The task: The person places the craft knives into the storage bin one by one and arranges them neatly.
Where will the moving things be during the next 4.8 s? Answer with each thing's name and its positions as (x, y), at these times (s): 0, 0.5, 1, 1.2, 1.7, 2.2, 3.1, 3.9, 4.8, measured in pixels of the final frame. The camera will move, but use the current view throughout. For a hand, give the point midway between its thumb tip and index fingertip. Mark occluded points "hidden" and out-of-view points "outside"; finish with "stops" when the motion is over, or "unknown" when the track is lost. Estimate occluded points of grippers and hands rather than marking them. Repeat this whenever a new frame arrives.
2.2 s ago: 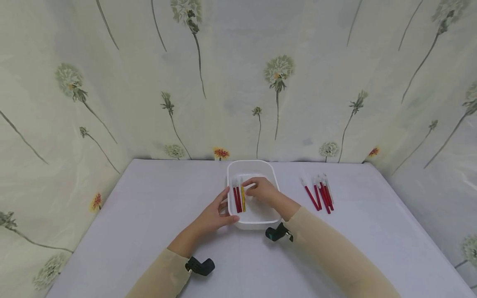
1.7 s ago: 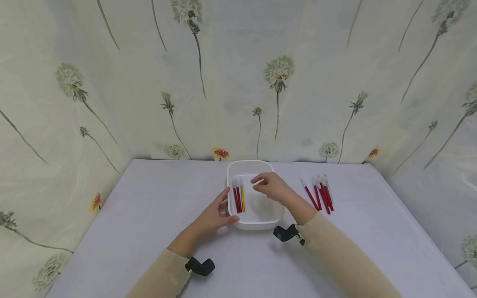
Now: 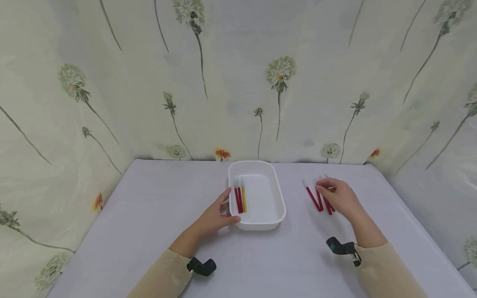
silver craft knife: (331, 191) (331, 191) (331, 191) (331, 191) (331, 192) (334, 192) (337, 192) (321, 184) (283, 184)
right hand: (322, 185) (333, 187) (337, 188) (337, 188) (337, 189) (339, 191) (341, 187) (326, 179) (289, 180)

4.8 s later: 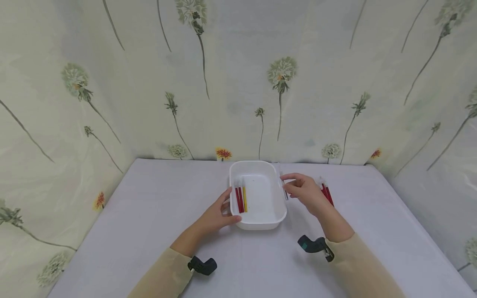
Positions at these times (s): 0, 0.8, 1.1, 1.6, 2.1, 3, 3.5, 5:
silver craft knife: (283, 184) (258, 189) (254, 189) (251, 191) (250, 193) (249, 195) stops
right hand: (290, 180) (265, 185) (261, 186) (258, 189) (257, 191) (257, 192) (257, 192) (303, 185)

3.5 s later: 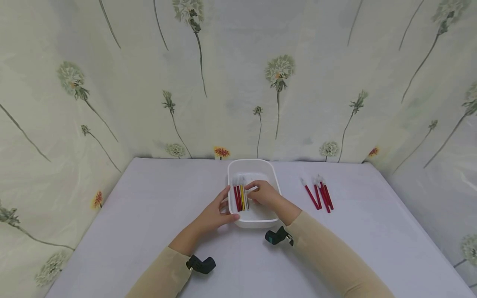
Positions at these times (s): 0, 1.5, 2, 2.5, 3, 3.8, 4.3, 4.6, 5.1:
right hand: (255, 191) (302, 183) (324, 185) (331, 186) (333, 189) (334, 190) stops

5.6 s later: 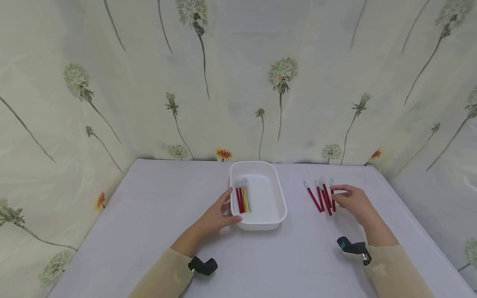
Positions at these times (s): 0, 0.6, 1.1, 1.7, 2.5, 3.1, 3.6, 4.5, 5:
red craft knife: (333, 197) (321, 193) (306, 190) (285, 190) (269, 189) (256, 191) (254, 193) stops
right hand: (336, 189) (325, 184) (310, 182) (290, 182) (274, 183) (263, 186) (260, 189) stops

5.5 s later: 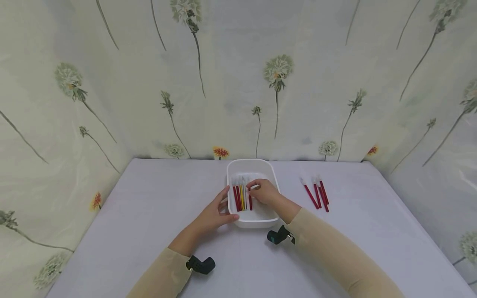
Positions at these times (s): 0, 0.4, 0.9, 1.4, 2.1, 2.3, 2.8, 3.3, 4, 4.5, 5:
red craft knife: (250, 196) (263, 197) stops
red craft knife: (324, 190) (324, 190) (324, 190) (324, 190) (324, 190) (324, 190) (324, 189) (325, 190) (329, 190) (326, 185) (316, 178)
right hand: (257, 188) (260, 183) (279, 177) (302, 178) (323, 185) (326, 186) (330, 190) (331, 191) (333, 191) (330, 184) (321, 178)

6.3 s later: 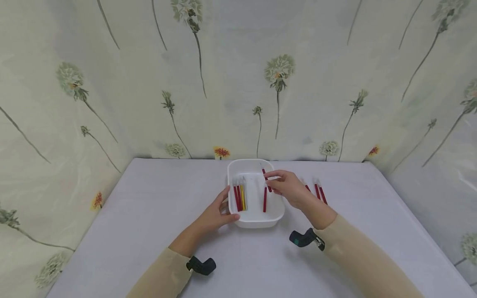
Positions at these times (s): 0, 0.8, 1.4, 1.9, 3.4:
red craft knife: (267, 178) (252, 183) (251, 189) (250, 190) (259, 195)
right hand: (274, 177) (260, 183) (258, 188) (257, 189) (268, 183)

